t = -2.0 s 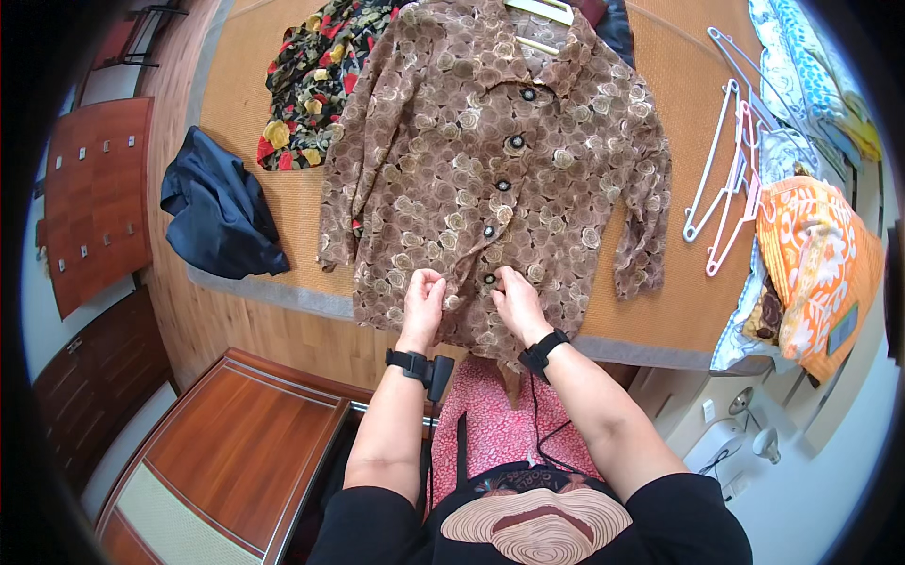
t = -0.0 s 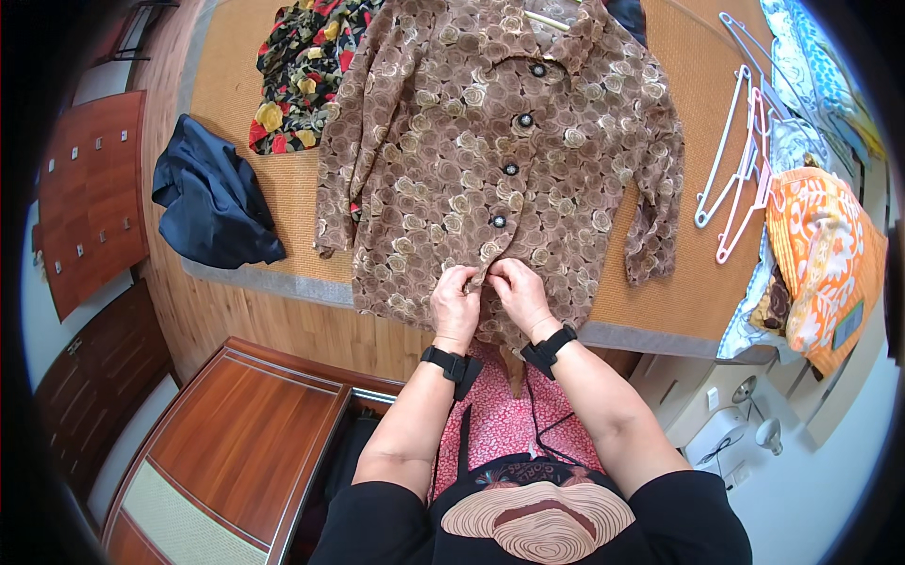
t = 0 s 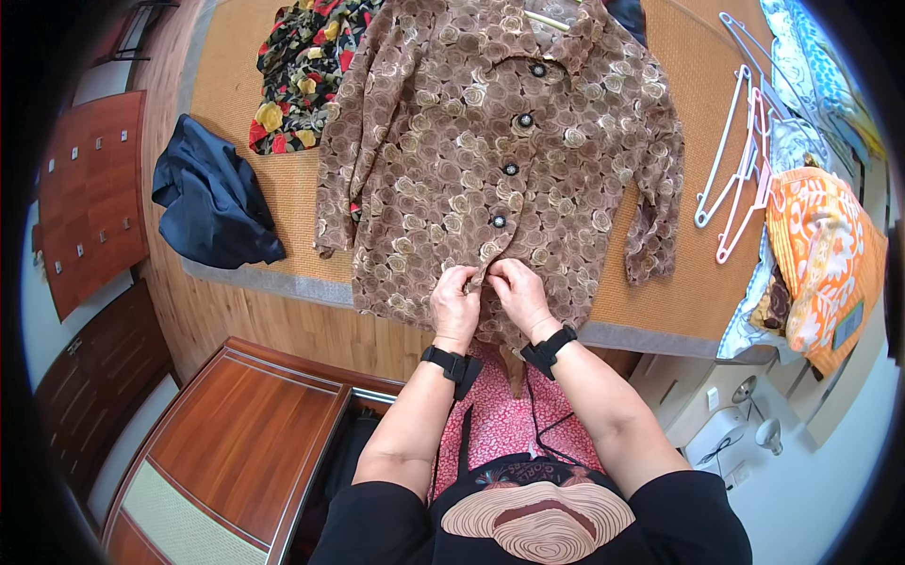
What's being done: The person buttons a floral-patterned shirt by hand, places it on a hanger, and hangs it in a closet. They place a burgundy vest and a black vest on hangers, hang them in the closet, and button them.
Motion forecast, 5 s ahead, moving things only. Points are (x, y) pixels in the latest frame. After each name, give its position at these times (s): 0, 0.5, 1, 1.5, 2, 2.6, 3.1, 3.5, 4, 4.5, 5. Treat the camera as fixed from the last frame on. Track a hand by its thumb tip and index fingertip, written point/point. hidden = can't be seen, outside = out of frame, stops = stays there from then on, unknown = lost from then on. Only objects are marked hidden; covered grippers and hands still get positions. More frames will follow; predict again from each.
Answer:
brown floral shirt: (498, 162) (499, 161) (499, 161) (499, 161) (500, 161) (500, 162) (499, 164) (498, 165) (501, 163) (497, 140) (492, 144)
cream plastic hanger: (547, 21) (547, 21) (547, 21) (547, 21) (547, 21) (547, 21) (547, 21) (547, 21) (547, 21) (547, 21) outside
left hand: (476, 285)/(473, 271) (486, 280)/(484, 268) (486, 278)/(484, 267) (486, 276)/(487, 272) (488, 279)/(487, 273) (488, 273)/(486, 268) (486, 274)/(485, 267) (484, 275)/(480, 267) (492, 274)/(484, 268) (447, 271)/(416, 220) (450, 274)/(423, 221)
right hand: (493, 278)/(496, 273) (497, 278)/(500, 274) (499, 276)/(503, 270) (509, 278)/(509, 272) (494, 272)/(503, 276) (500, 270)/(508, 272) (502, 272)/(508, 268) (495, 272)/(507, 265) (494, 283)/(499, 267) (610, 141)/(612, 124) (633, 76)/(644, 69)

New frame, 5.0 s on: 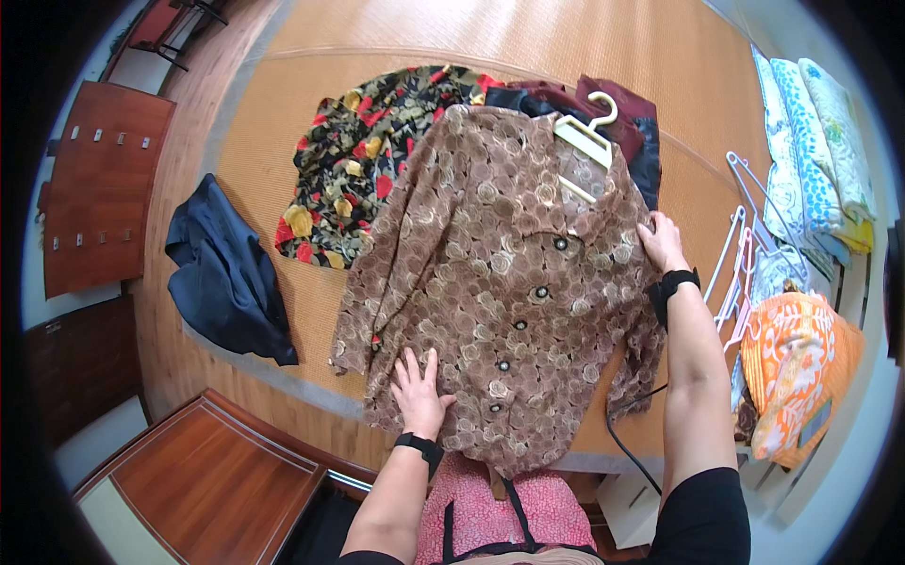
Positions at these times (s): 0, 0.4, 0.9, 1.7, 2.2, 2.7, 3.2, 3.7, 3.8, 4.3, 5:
brown floral shirt: (502, 282) (515, 283) (441, 516) outside outside outside outside outside outside outside hidden
cream plastic hanger: (584, 138) (607, 112) (529, 529) outside outside hidden hidden hidden hidden hidden hidden
left hand: (450, 400)/(433, 351) (440, 409)/(420, 359) (329, 427)/(312, 407) outside outside unknown
right hand: (639, 225)/(650, 216) (694, 215)/(700, 217) (794, 436)/(806, 444) outside outside unknown

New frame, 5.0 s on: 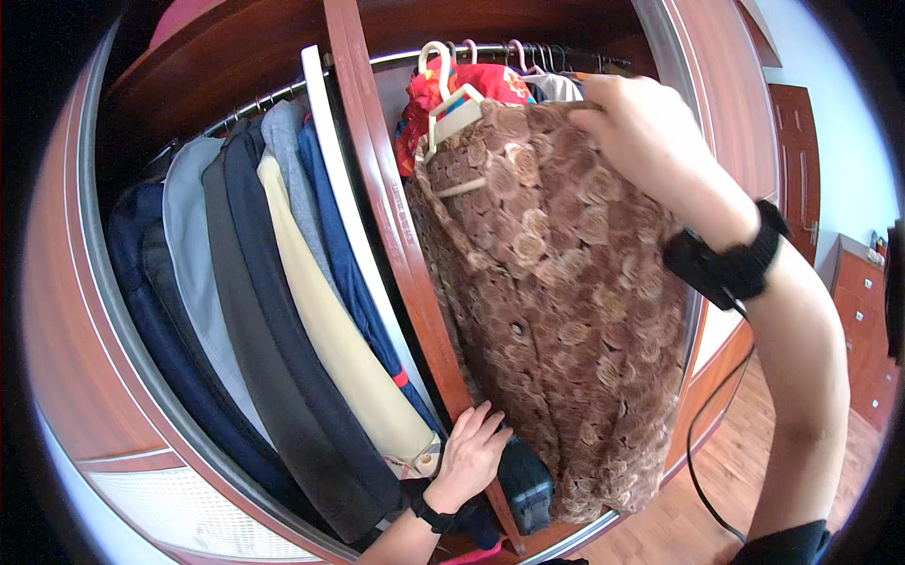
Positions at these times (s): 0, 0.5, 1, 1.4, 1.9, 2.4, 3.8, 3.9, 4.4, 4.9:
brown floral shirt: (566, 297) (515, 273) (505, 275) (510, 277) (508, 284) (519, 286) (522, 369) (522, 369) hidden hidden
cream plastic hanger: (454, 113) (437, 98) (444, 98) (448, 104) (440, 104) hidden hidden hidden hidden hidden
left hand: (501, 443)/(507, 429) (489, 447)/(487, 434) (491, 460)/(486, 454) (506, 456)/(503, 450) (501, 446)/(498, 436) (541, 445)/(524, 417) outside outside outside outside
right hand: (579, 111)/(596, 108) (503, 92)/(503, 92) (492, 101)/(494, 100) (488, 101)/(490, 101) (490, 196)/(512, 155) (556, 413)/(557, 396) outside outside unknown

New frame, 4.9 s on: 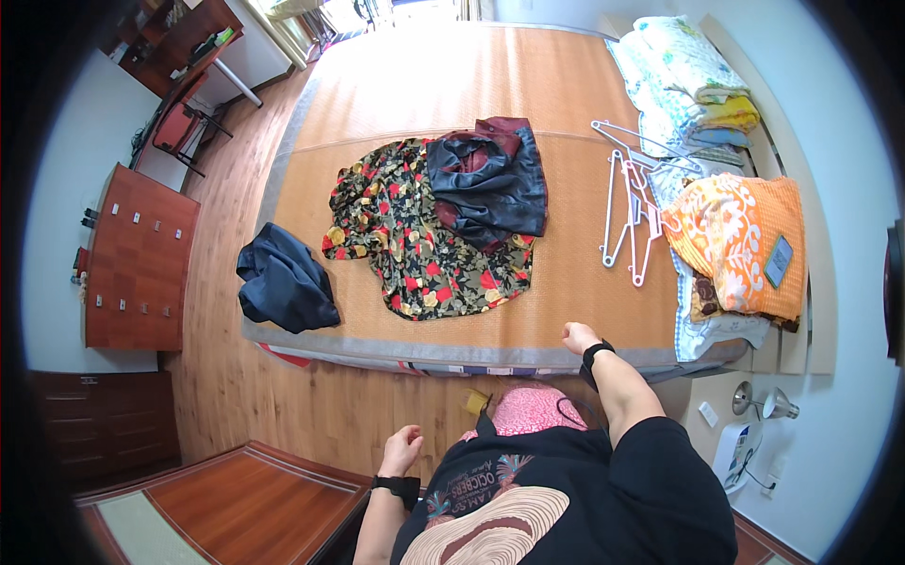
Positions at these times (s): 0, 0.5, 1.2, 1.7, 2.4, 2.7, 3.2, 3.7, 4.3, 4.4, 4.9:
black vest with burgundy lining: (488, 182) (488, 182) (481, 178) (473, 170) (416, 87) (412, 134) (447, 238) (436, 266) (354, 382) (341, 388) (378, 435)
left hand: (421, 438)/(417, 428) (427, 454)/(422, 447) (417, 481)/(414, 478) (387, 478)/(384, 473) (335, 403)/(327, 389) (423, 376)/(377, 316) (286, 356)/(293, 351) (261, 350)/(289, 335) (223, 366)/(245, 372) (197, 386)/(215, 382) (332, 400)/(304, 375)
right hand: (563, 340)/(564, 337) (500, 277)/(490, 271) (493, 262)/(489, 255) (474, 197)/(470, 197) outside unknown

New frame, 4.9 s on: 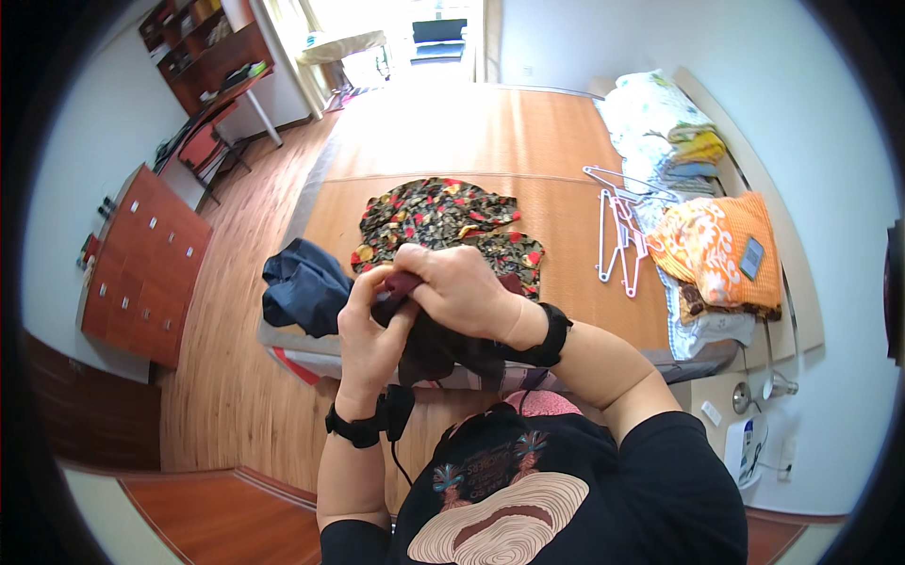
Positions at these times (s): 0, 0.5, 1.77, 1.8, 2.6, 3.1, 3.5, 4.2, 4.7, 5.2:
black vest with burgundy lining: (445, 339) (523, 322) (577, 295) (572, 295) (568, 296) (565, 298) (552, 274) (526, 267) (514, 281) (541, 271)
pink plastic hanger: (632, 240) (632, 240) (632, 240) (632, 240) (628, 259) (627, 254) (665, 236) (534, 244) (506, 262) (585, 234)
left hand: (410, 302)/(393, 272) (489, 292)/(504, 267) (540, 288)/(527, 290) (538, 290)/(525, 292) (542, 307)/(538, 309) (529, 300)/(521, 299) (508, 246)/(505, 240) (522, 229)/(526, 220) (529, 230)/(535, 220) (473, 247)/(463, 248)
right hand: (412, 280)/(406, 271) (608, 511)/(606, 508) (618, 284)/(620, 285) (618, 291)/(619, 292) (620, 303)/(625, 301) (620, 286)/(617, 291) (653, 271)/(650, 274) (572, 228)/(545, 208) (547, 240)/(529, 237) (620, 210)/(614, 210)

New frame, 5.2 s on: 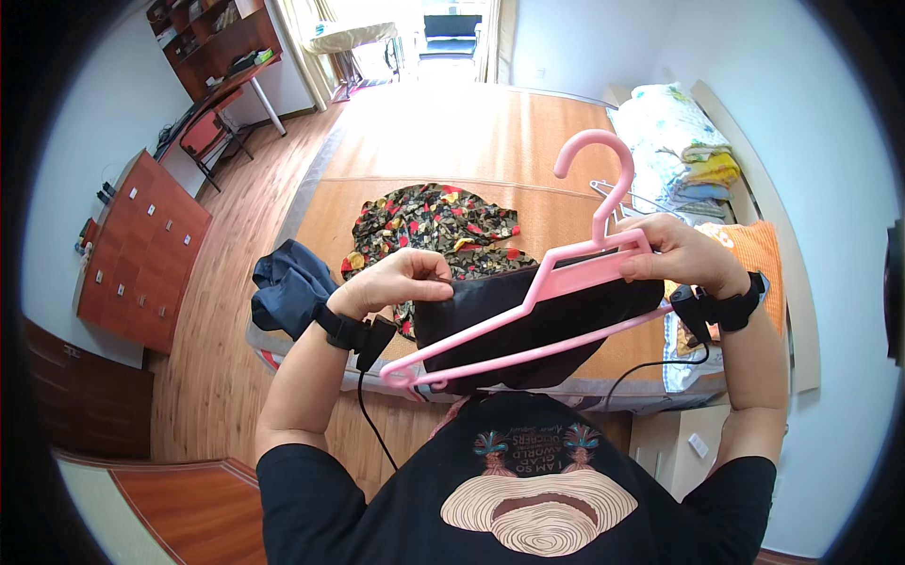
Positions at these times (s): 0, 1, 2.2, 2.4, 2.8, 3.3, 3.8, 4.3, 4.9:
black vest with burgundy lining: (523, 328) (577, 271) (596, 290) (596, 297) (547, 305) (564, 278) (540, 251) (554, 249) (542, 304)
pink plastic hanger: (580, 277) (595, 215) (611, 238) (583, 226) (557, 241) (522, 188) (521, 180) (520, 181) (515, 267)
left hand: (453, 292)/(443, 291) (495, 215)/(495, 201) (536, 234)/(532, 210) (496, 217)/(486, 188) (465, 230)/(449, 201) (432, 214)/(420, 202) (440, 209)/(428, 203) (424, 203)/(420, 190) (388, 308)/(370, 287)
right hand: (618, 271)/(612, 266) (633, 231)/(646, 233) (656, 256)/(663, 253) (680, 270)/(673, 268) (638, 320)/(636, 314) (649, 245)/(656, 246) (675, 226)/(686, 208) (658, 213)/(671, 207) (653, 284)/(667, 278)

